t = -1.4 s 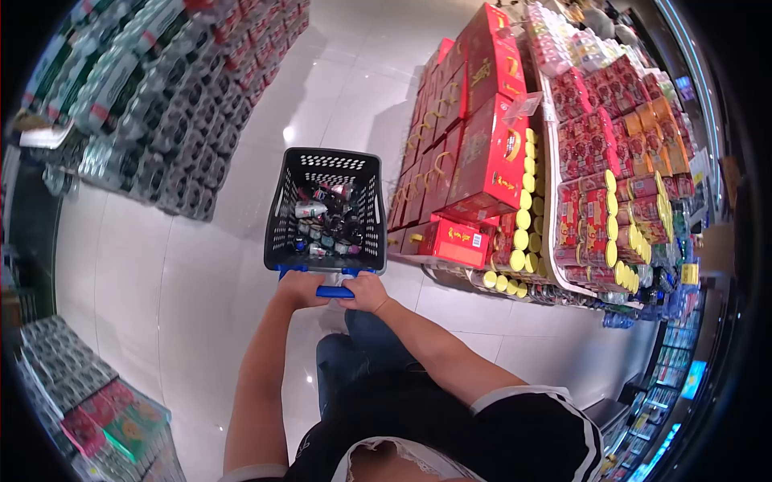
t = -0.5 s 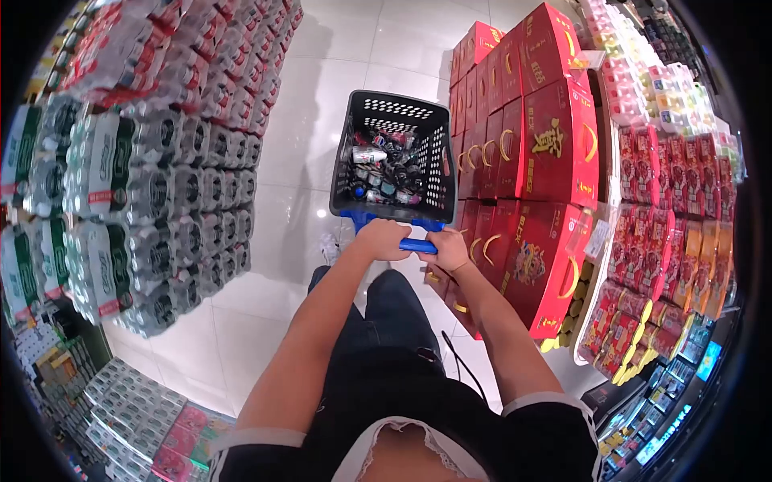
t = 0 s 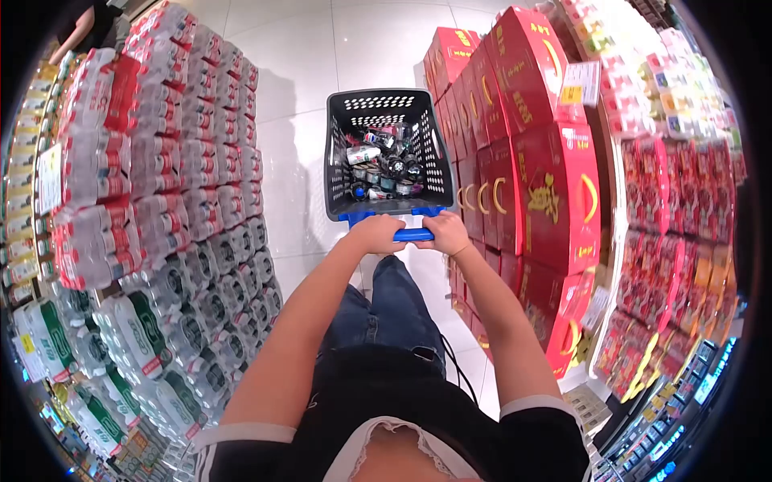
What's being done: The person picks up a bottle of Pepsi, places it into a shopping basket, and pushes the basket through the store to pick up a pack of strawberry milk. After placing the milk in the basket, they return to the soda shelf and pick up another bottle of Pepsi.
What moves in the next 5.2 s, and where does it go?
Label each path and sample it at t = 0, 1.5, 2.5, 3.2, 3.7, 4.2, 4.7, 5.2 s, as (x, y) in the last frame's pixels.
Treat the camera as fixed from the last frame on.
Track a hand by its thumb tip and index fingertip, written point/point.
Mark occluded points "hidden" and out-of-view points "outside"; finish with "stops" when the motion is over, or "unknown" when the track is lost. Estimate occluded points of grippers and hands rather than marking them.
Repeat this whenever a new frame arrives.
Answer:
black shopping basket with blue handle: (387, 157) outside outside outside outside outside outside outside
left hand: (402, 247)/(398, 237) outside outside outside outside outside outside outside
right hand: (414, 247)/(428, 230) outside outside outside outside/(612, 1) outside/(612, 4) outside outside

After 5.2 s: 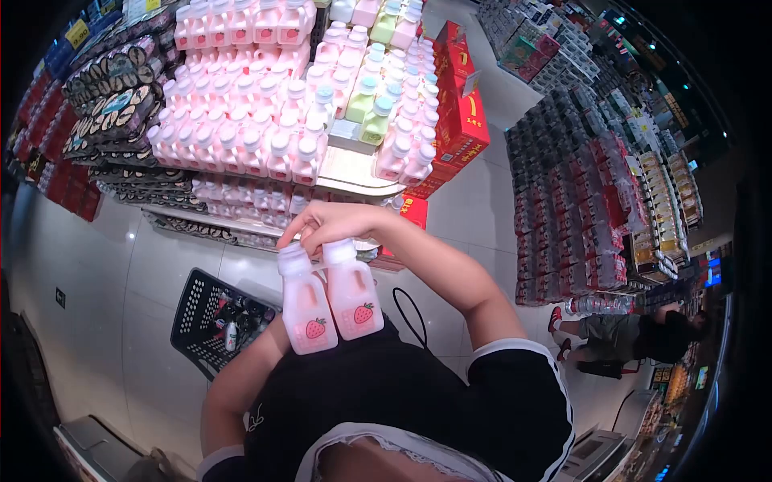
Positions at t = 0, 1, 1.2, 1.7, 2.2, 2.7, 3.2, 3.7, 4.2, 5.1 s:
pack of pink strawberry milk bottles: (330, 296) (319, 316) (316, 317) (312, 308) (318, 306) (327, 298) (326, 296) (335, 285) (343, 296) (361, 317)
left hand: (325, 258)/(359, 259) (286, 305)/(322, 292) (284, 301)/(317, 286) (279, 295)/(300, 276) (290, 305)/(304, 281) (290, 296)/(312, 286) (288, 292)/(313, 283) (296, 284)/(321, 274) (306, 282)/(329, 272) (327, 307)/(354, 299)
right hand: (308, 253)/(284, 246) (275, 285)/(255, 289) (274, 287)/(251, 292) (268, 283)/(246, 291) (276, 280)/(252, 289) (293, 271)/(262, 276) (293, 266)/(262, 273) (304, 257)/(279, 257) (323, 194)/(298, 257) (346, 232)/(325, 281)

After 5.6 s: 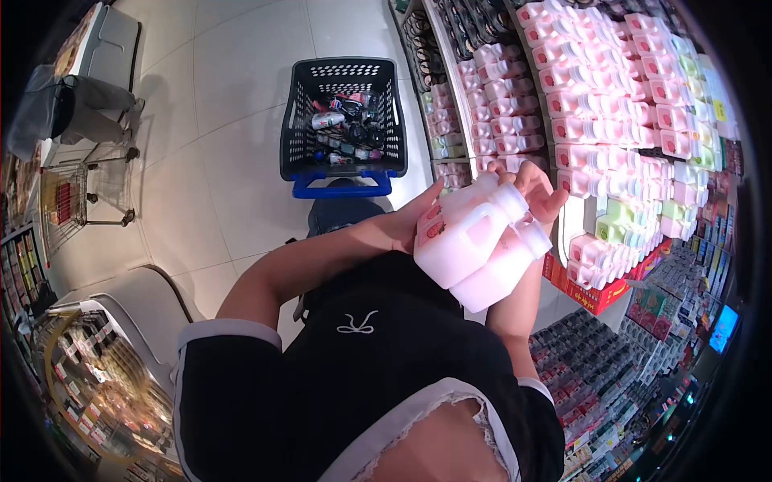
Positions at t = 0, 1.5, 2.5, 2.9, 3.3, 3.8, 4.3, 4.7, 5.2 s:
black shopping basket with blue handle: (344, 119) (345, 115) (346, 57) (335, 19) outside outside outside outside outside
pack of pink strawberry milk bottles: (480, 245) (315, 25) stops
left hand: (440, 174)/(480, 203) (356, 200)/(352, 184) (361, 85)/(351, 77) (354, 15)/(343, 11) outside outside outside outside outside
right hand: (570, 199)/(513, 187) (332, 143)/(335, 147) (360, 75)/(368, 80) (353, 6)/(359, 14) outside outside outside outside outside

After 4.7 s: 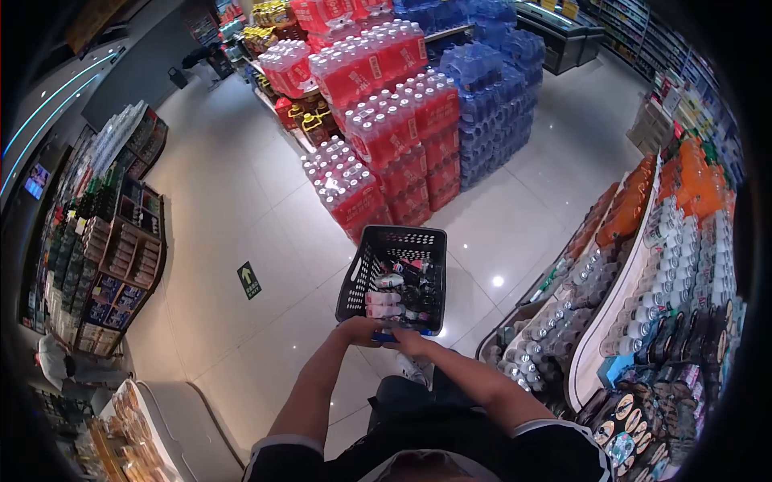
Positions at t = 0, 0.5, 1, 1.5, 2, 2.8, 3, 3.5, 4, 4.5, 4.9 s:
black shopping basket with blue handle: (394, 280) (425, 226) (451, 203) (491, 181) (538, 163) (587, 143) (592, 140) (608, 132) (622, 125) (643, 132) (660, 153)
left hand: (380, 345)/(378, 334) (382, 270)/(380, 260) (403, 226)/(404, 219) (448, 185)/(455, 185) (508, 156)/(516, 160) (577, 138)/(578, 139) (586, 133)/(587, 135) (604, 126)/(605, 128) (619, 116)/(620, 118) (631, 109)/(634, 111) (648, 121)/(652, 125)
right hand: (381, 348)/(391, 338) (384, 271)/(392, 275) (407, 228)/(411, 234) (449, 193)/(454, 189) (509, 162)/(513, 159) (577, 142)/(580, 140) (587, 140)/(590, 143) (605, 130)/(608, 135) (620, 120)/(621, 124) (632, 114)/(633, 116) (648, 125)/(649, 126)

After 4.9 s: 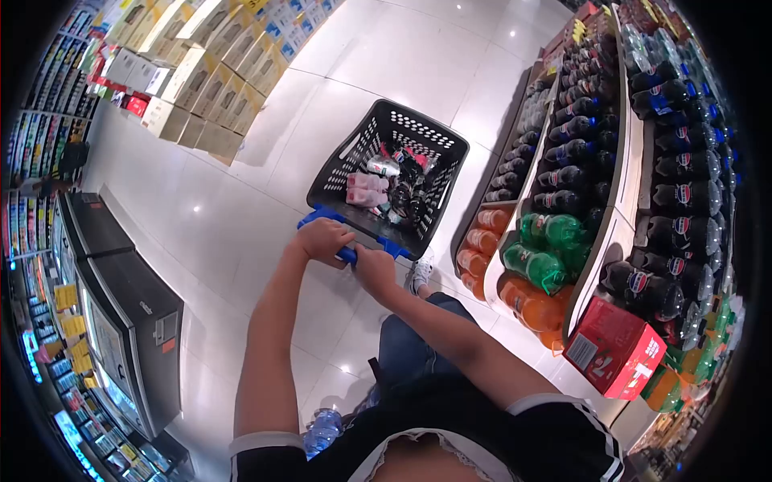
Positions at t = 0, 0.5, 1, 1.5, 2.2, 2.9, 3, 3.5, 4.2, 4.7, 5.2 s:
black shopping basket with blue handle: (391, 178) (430, 136) (458, 107) (473, 87) (474, 87) (482, 85) stops
large black Pepsi bottle: (405, 202) (405, 202) (405, 202) (405, 202) (483, 109) (620, 114) (619, 109) (621, 124) (611, 170) (604, 173) (594, 179)
left hand: (343, 263)/(345, 240) (388, 177)/(396, 159) (440, 124)/(441, 118) (485, 92)/(477, 87) (477, 88)/(471, 82) (621, 44)/(623, 97) (640, 43)/(641, 99) (656, 81)/(641, 132) (660, 157)/(632, 187) (658, 162)/(630, 190) (653, 159)/(625, 189)
right hand: (355, 260)/(358, 256) (399, 182)/(402, 176) (449, 134)/(455, 125) (469, 118)/(476, 112) (495, 105)/(499, 98) (695, 74)/(685, 72) (694, 83)/(685, 78) (698, 128)/(682, 99) (694, 185)/(683, 162) (690, 191)/(679, 169) (691, 193)/(678, 168)

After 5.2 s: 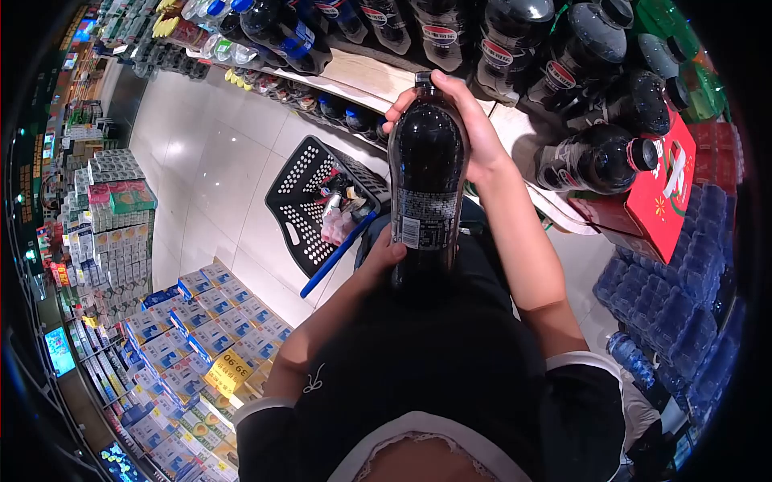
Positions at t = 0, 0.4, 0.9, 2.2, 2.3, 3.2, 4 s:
large black Pepsi bottle: (427, 187) (428, 189) (433, 197) (411, 191) (413, 191) (398, 205) (380, 207)
left hand: (402, 244)/(443, 218) (405, 246)/(444, 222) (379, 228)/(437, 222) (422, 239)/(401, 202) (424, 240)/(402, 202) (384, 252)/(428, 215) (337, 241)/(424, 215)
right hand: (439, 70)/(399, 111) (441, 71)/(401, 113) (443, 73)/(402, 119) (400, 92)/(379, 111) (402, 92)/(381, 111) (387, 96)/(346, 126) (364, 107)/(341, 129)

